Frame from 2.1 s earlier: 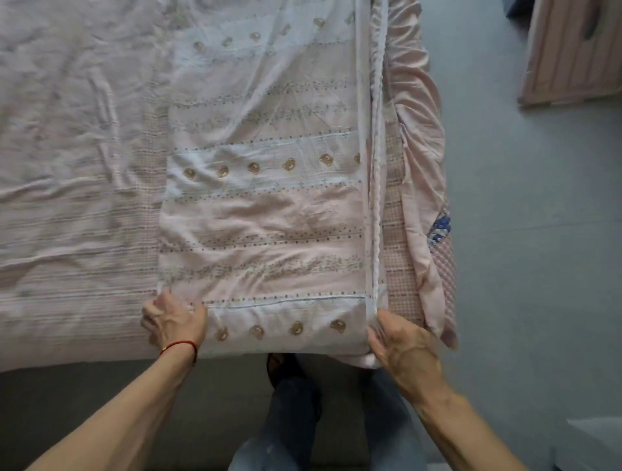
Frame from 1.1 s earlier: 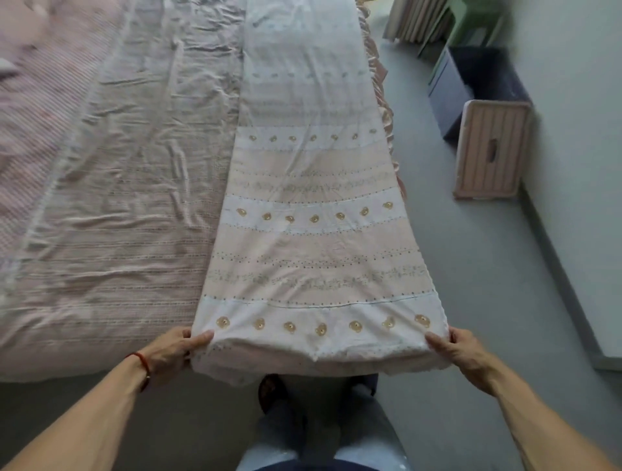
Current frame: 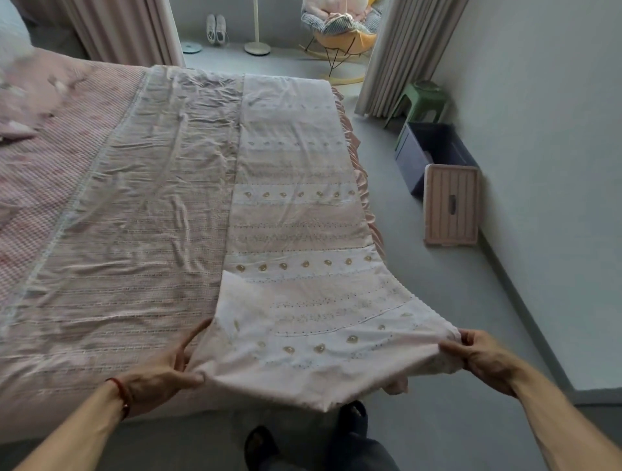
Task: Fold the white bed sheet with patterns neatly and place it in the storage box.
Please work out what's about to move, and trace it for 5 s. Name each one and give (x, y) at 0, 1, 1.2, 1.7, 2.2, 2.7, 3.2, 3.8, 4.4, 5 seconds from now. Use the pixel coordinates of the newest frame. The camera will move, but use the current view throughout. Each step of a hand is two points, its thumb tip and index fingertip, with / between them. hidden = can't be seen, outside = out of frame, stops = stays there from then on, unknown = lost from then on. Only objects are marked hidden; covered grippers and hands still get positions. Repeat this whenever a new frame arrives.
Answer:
white and pink patterned bed sheet: (299, 238) (346, 265) (340, 258) (333, 269) (321, 284) (323, 234) (306, 231) (306, 242) (306, 252) (304, 254)
left hand: (205, 391)/(216, 323) (199, 422)/(210, 398) (185, 429)/(193, 414) outside outside/(209, 438) (203, 333)/(203, 312) (225, 273)/(222, 271) (237, 287)/(228, 302) (228, 265)/(224, 273) (255, 290)/(247, 272)
right hand: (436, 347)/(432, 344) (470, 365)/(466, 360) (465, 382)/(462, 374) (465, 439)/(464, 433) (465, 420)/(462, 403) (430, 302)/(430, 295) (372, 262)/(378, 259) (367, 279)/(370, 283) (377, 261)/(380, 272) (355, 284)/(354, 266)

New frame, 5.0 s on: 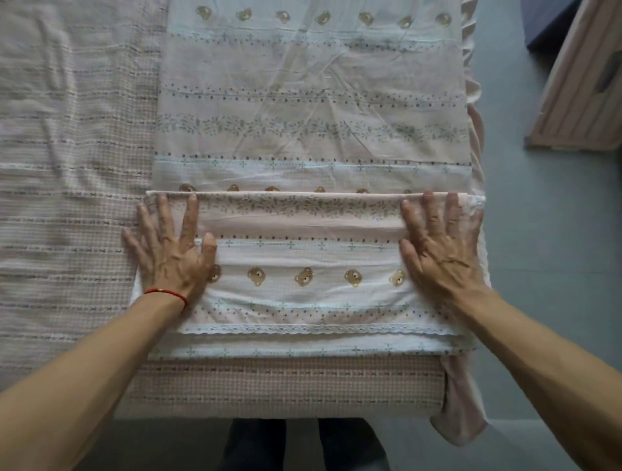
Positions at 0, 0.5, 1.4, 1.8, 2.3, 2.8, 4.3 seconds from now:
white and pink patterned bed sheet: (311, 170) (317, 169) outside outside (327, 11) (326, 22) outside
left hand: (207, 238)/(191, 200) (286, 359)/(274, 295) (59, 136)/(65, 136) (139, 20)/(144, 47) (153, 51)/(160, 67) (153, 35)/(157, 61) (291, 69)/(270, 41)
right hand: (408, 241)/(414, 202) (344, 357)/(341, 291) (519, 143)/(527, 159) (450, 26)/(462, 30) (458, 81)/(452, 100) (453, 43)/(455, 64) (384, 100)/(399, 64)

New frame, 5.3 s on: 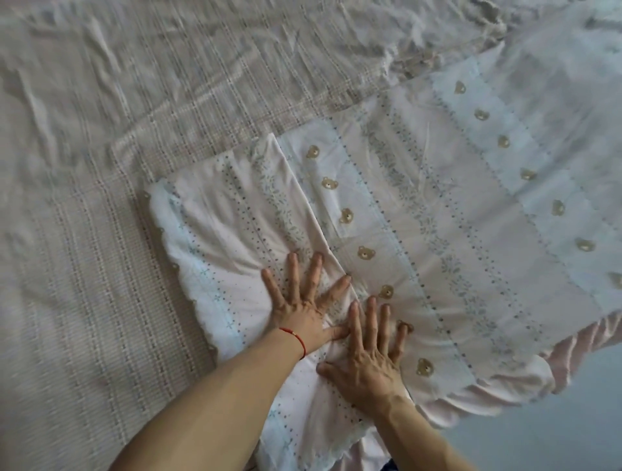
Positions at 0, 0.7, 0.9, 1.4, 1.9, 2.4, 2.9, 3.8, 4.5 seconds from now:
white and pink patterned bed sheet: (408, 228) (429, 243) (445, 246) (617, 205) (573, 196) (520, 176) (483, 155) (493, 183) (531, 197)
left hand: (357, 325)/(345, 272) (219, 304)/(209, 308) (248, 285)/(229, 263) (513, 153)/(458, 136) (420, 302)/(397, 271) (360, 181)/(343, 152) (370, 114)/(353, 104) (341, 104)/(309, 111) (407, 245)/(393, 216)
right hand: (319, 361)/(360, 301) (347, 368)/(367, 309) (353, 359)/(354, 306) (575, 218)/(517, 234) (543, 292)/(543, 297) (466, 160)/(468, 177) (436, 126)/(433, 146) (438, 153)/(435, 159) (514, 273)/(513, 284)

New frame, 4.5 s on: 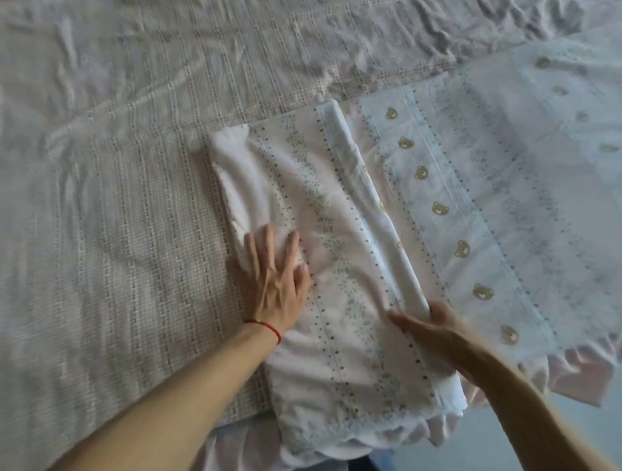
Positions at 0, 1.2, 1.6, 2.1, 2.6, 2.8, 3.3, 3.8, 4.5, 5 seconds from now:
white and pink patterned bed sheet: (423, 233) (429, 236) (430, 233) (450, 237) outside outside (608, 194) (538, 168) (502, 163) (541, 169)
left hand: (301, 266)/(293, 235) (319, 370)/(298, 397) (331, 370)/(301, 388) (273, 286)/(260, 303) (491, 171)/(496, 163) (618, 151)/(584, 127) (445, 251)/(402, 234) (388, 149)/(373, 167) (354, 110)/(336, 131) unknown
right hand: (387, 311)/(396, 322) (363, 312)/(374, 265) (359, 307)/(368, 263) (368, 310)/(370, 264) (564, 205)/(502, 213) outside/(580, 189) (578, 269)/(577, 269) (488, 112)/(492, 136) (445, 113)/(444, 82) (477, 182)/(476, 146)

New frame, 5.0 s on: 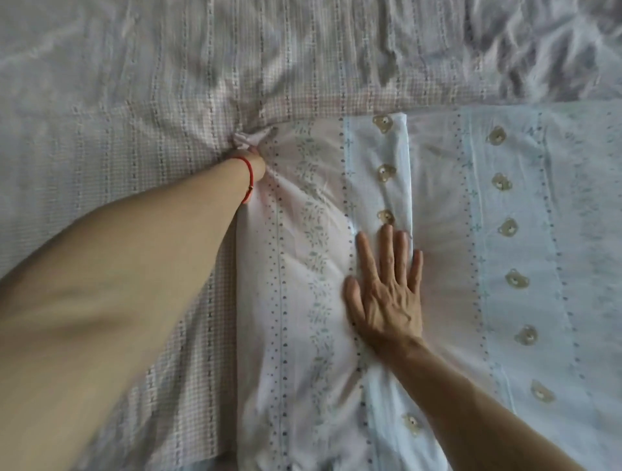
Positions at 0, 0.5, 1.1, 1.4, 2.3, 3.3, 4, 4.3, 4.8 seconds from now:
white and pink patterned bed sheet: (423, 291) (412, 294) (525, 347) outside outside outside outside outside outside
right hand: (354, 278)/(368, 234) (352, 281)/(367, 236) (447, 355)/(420, 331) outside/(587, 348) outside/(616, 379) (580, 410)/(613, 366) (593, 428)/(605, 371) outside outside

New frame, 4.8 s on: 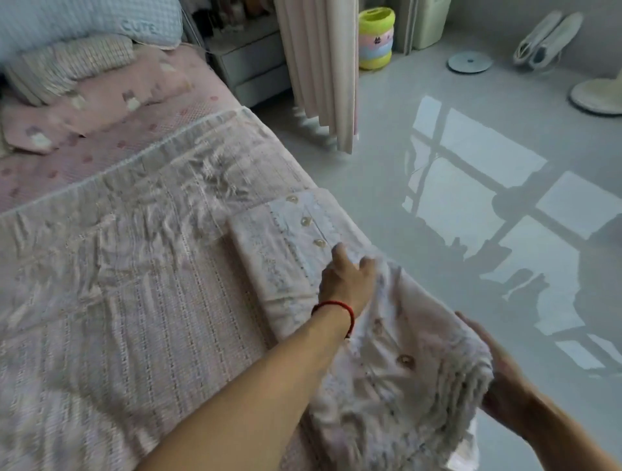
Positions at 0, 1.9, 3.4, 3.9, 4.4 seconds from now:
white and pink patterned bed sheet: (360, 325) (340, 146) outside outside (122, 424)
left hand: (365, 260)/(342, 243) (54, 87)/(88, 84) outside unknown
right hand: (449, 333)/(432, 338) outside outside unknown

